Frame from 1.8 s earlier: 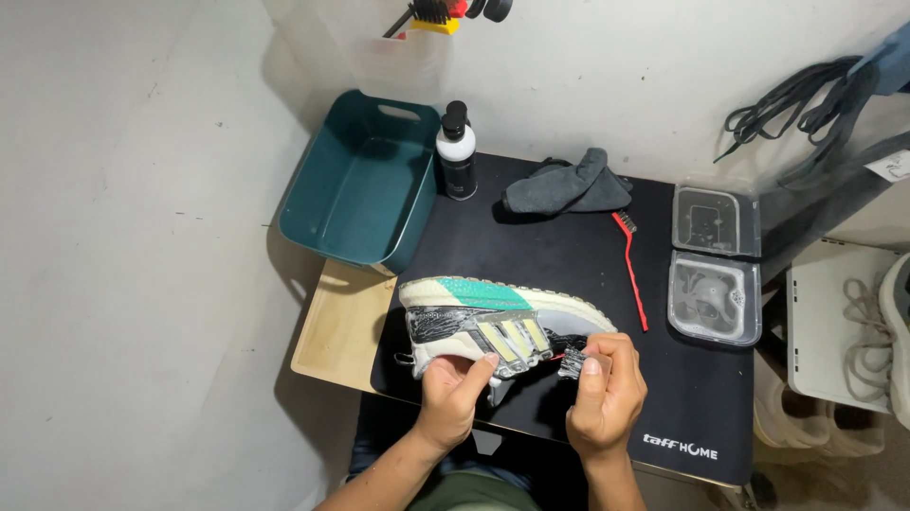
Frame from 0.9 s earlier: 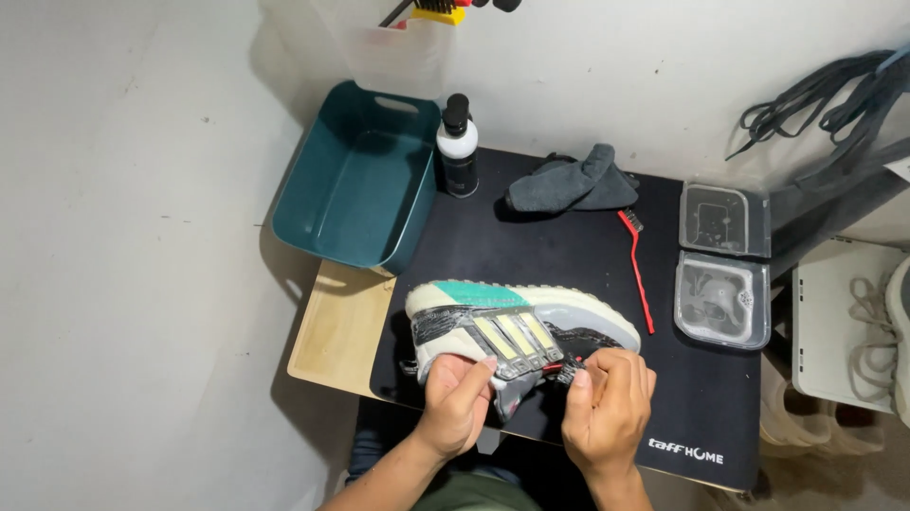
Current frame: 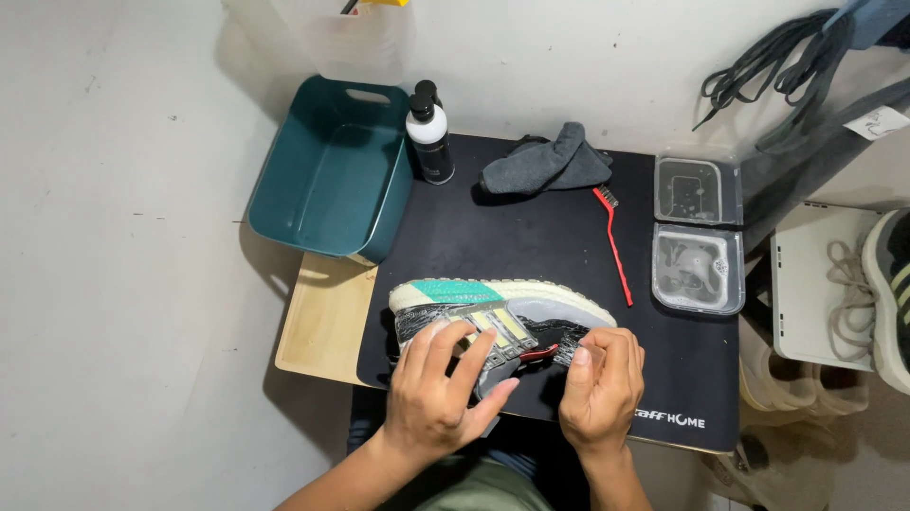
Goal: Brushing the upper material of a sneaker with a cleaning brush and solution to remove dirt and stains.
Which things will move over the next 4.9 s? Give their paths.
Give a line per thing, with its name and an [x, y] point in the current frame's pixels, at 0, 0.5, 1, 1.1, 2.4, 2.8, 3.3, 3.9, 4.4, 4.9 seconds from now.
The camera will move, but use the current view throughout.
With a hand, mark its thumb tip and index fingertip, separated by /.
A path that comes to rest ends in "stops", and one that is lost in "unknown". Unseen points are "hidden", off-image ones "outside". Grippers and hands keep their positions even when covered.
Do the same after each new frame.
teal, grey and cream sneaker: [500, 325] [525, 314] [524, 302] [523, 301] [512, 281] [493, 280] [483, 265] [474, 279] [488, 278] [458, 279]
wooden cleaning brush: [574, 355] [579, 354] [565, 346] [564, 344] [563, 304] [520, 283] [520, 253] [510, 273] [512, 297] [472, 294]
left hand: [512, 369]/[486, 331] [537, 347]/[520, 293] [503, 293]/[510, 276] [489, 283]/[505, 275] [506, 258]/[503, 248] [499, 267]/[501, 254] [454, 268]/[453, 245] [460, 288]/[436, 254] [470, 279]/[453, 264] [487, 327]/[457, 309]
right hand: [587, 351]/[583, 351] [589, 352]/[584, 354] [581, 339]/[576, 341] [578, 338]/[575, 341] [558, 315]/[583, 274] [526, 295]/[526, 271] [534, 272]/[523, 246] [529, 287]/[514, 262] [535, 310]/[520, 289] [499, 300]/[474, 287]

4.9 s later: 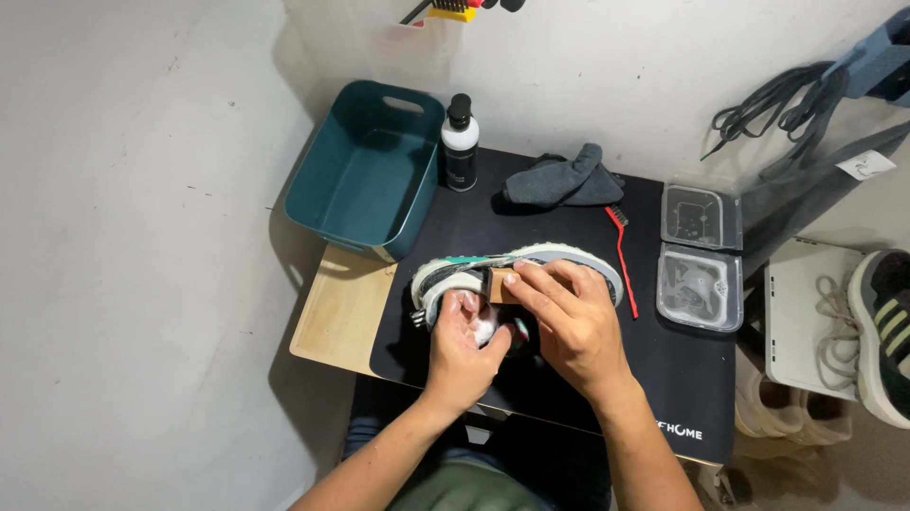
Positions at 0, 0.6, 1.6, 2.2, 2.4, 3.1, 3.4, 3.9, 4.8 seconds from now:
teal, grey and cream sneaker: [483, 278] [497, 283] [507, 305] [506, 290] [504, 283] [507, 290] [509, 288] [527, 303] [510, 272]
wooden cleaning brush: [505, 287] [518, 296] [514, 351] [528, 311] [498, 310] [525, 316] [536, 322] [535, 339] [504, 302]
left hand: [508, 325]/[480, 306] [511, 337]/[487, 297] [507, 351]/[496, 327] [509, 347]/[492, 341] [506, 342]/[495, 335] [509, 343]/[491, 343] [509, 349]/[489, 348] [490, 313]/[523, 279] [486, 283]/[508, 236]
right hand: [529, 293]/[507, 280] [539, 304]/[515, 292] [556, 368]/[526, 354] [547, 338]/[528, 320] [523, 329]/[510, 319] [548, 345]/[537, 327] [546, 353]/[539, 339] [549, 365]/[542, 356] [527, 317]/[520, 303]

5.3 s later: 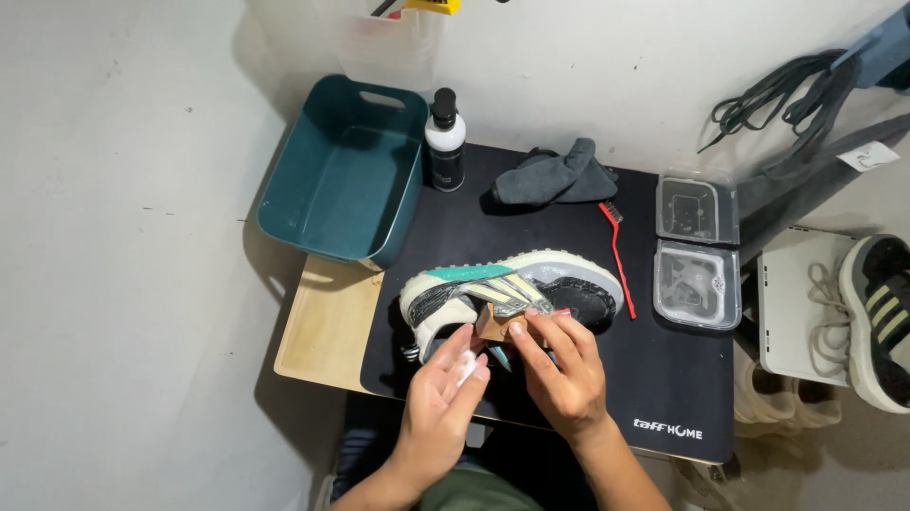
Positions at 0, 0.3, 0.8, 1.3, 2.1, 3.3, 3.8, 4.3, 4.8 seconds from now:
teal, grey and cream sneaker: [502, 291] [502, 289] [500, 287] [495, 286] [504, 300] [507, 300] [509, 300] [505, 299] [510, 310]
wooden cleaning brush: [499, 325] [504, 324] [505, 317] [501, 314] [516, 335] [488, 343] [507, 353] [517, 353] [600, 329]
left hand: [485, 370]/[469, 325] [489, 349]/[490, 313] [481, 331]/[493, 342] [512, 350]/[494, 340] [511, 361]/[507, 343] [499, 363]/[507, 340] [501, 363]/[480, 360] [501, 357]/[483, 352] [533, 353]/[529, 327]
right hand: [525, 336]/[516, 325] [525, 334]/[527, 315] [526, 327]/[523, 302] [526, 318]/[517, 296] [533, 337]/[531, 325] [528, 351]/[520, 333] [541, 371]/[529, 347] [551, 367]/[541, 344] [595, 352]/[628, 324]

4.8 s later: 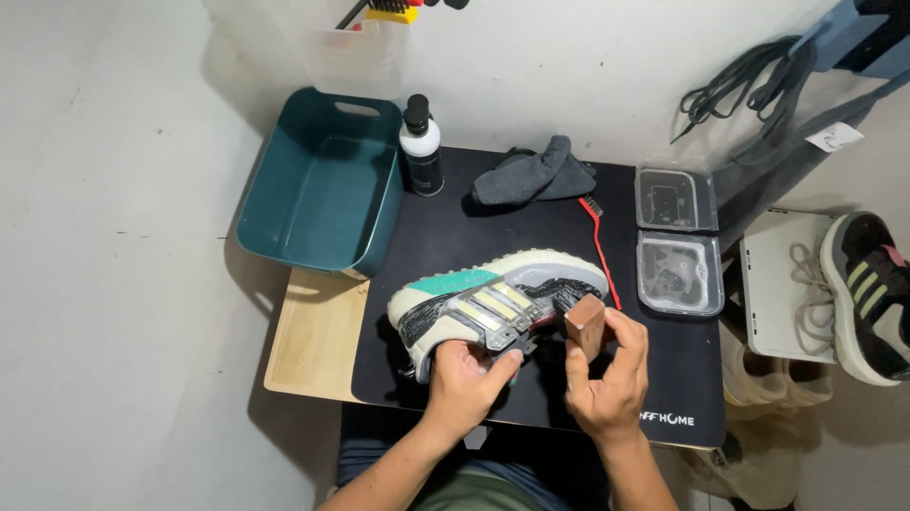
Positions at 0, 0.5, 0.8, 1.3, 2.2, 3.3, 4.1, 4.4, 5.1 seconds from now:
teal, grey and cream sneaker: [493, 308] [496, 319] [490, 322] [487, 318] [482, 323] [483, 320] [484, 314] [482, 318] [482, 325]
wooden cleaning brush: [583, 322] [583, 304] [595, 308] [533, 359] [594, 305] [578, 296] [531, 336] [568, 309] [584, 306]
left hand: [518, 350]/[513, 324] [522, 338]/[522, 315] [513, 341]/[513, 314] [509, 338]/[508, 316] [497, 338]/[498, 315] stops
right hand: [579, 345]/[609, 315] [561, 325]/[611, 289] [573, 330]/[619, 292] [532, 380]/[566, 330] [574, 336]/[611, 296] [563, 325]/[583, 286] [532, 363]/[548, 321] [558, 341]/[574, 299] [568, 336]/[582, 296]

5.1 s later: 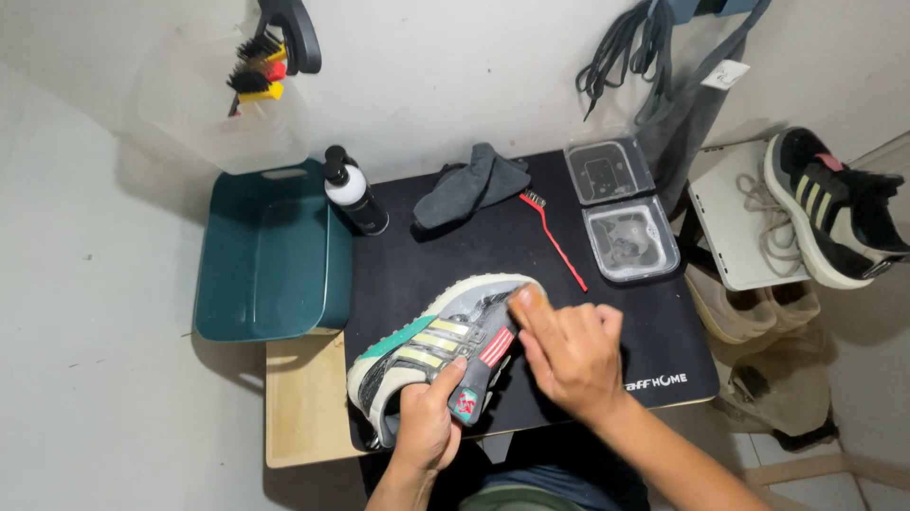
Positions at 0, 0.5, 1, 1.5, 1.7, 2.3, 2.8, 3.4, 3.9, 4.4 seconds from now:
wooden cleaning brush: [526, 307] [479, 374] [531, 291] [482, 380] [536, 295] [514, 334] [528, 310] [543, 285] [550, 282] [608, 274]
left hand: [461, 355]/[459, 329] [464, 364]/[464, 346] [471, 365]/[465, 338] [467, 359]/[462, 335] [468, 362]/[462, 336] [466, 361]/[459, 336] [447, 338]/[467, 321] [444, 336]/[465, 320] [447, 339]/[464, 320] [453, 350]/[465, 323]
right hand: [521, 339]/[519, 298] [494, 384]/[483, 350] [525, 324]/[520, 288] [497, 393]/[491, 351] [530, 332]/[529, 297] [519, 365]/[510, 335] [521, 346]/[523, 304] [534, 322]/[524, 291] [552, 306]/[552, 264] [625, 269]/[605, 244]

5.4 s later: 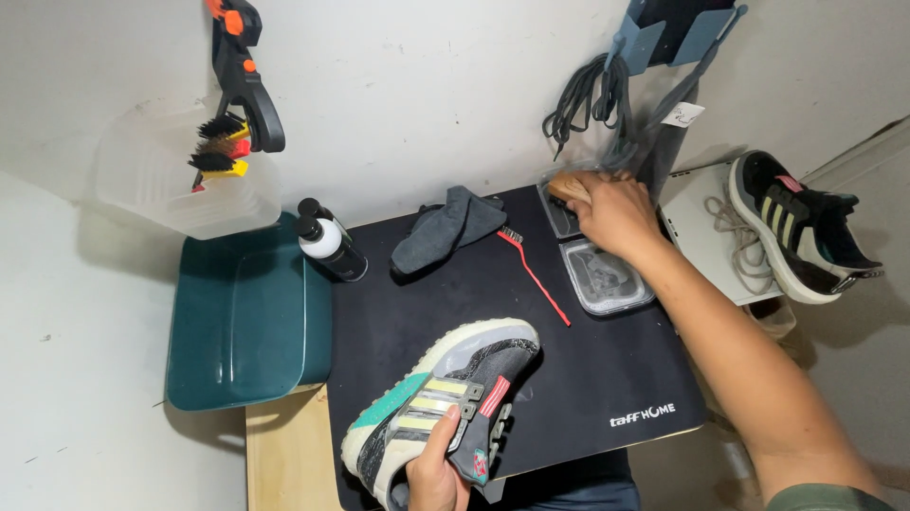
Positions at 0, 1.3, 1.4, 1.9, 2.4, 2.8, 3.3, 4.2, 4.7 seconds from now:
wooden cleaning brush: [569, 190] [603, 200] [604, 200] [612, 208] [615, 210] [622, 210] [608, 259] [630, 263] [642, 265]
left hand: [451, 409]/[436, 380] [456, 411]/[438, 380] [456, 412]/[439, 381] [457, 414]/[441, 381] [457, 415]/[444, 382] [459, 414]/[444, 382] [461, 416]/[449, 381] [454, 410]/[454, 376] [457, 410]/[459, 377]
right hand: [575, 202]/[569, 171] [611, 223]/[616, 186] [613, 224]/[618, 188] [627, 231]/[624, 195] [626, 230]/[628, 199] [617, 233]/[641, 197] [611, 275]/[608, 242] [627, 289]/[653, 258] [638, 293]/[666, 263]

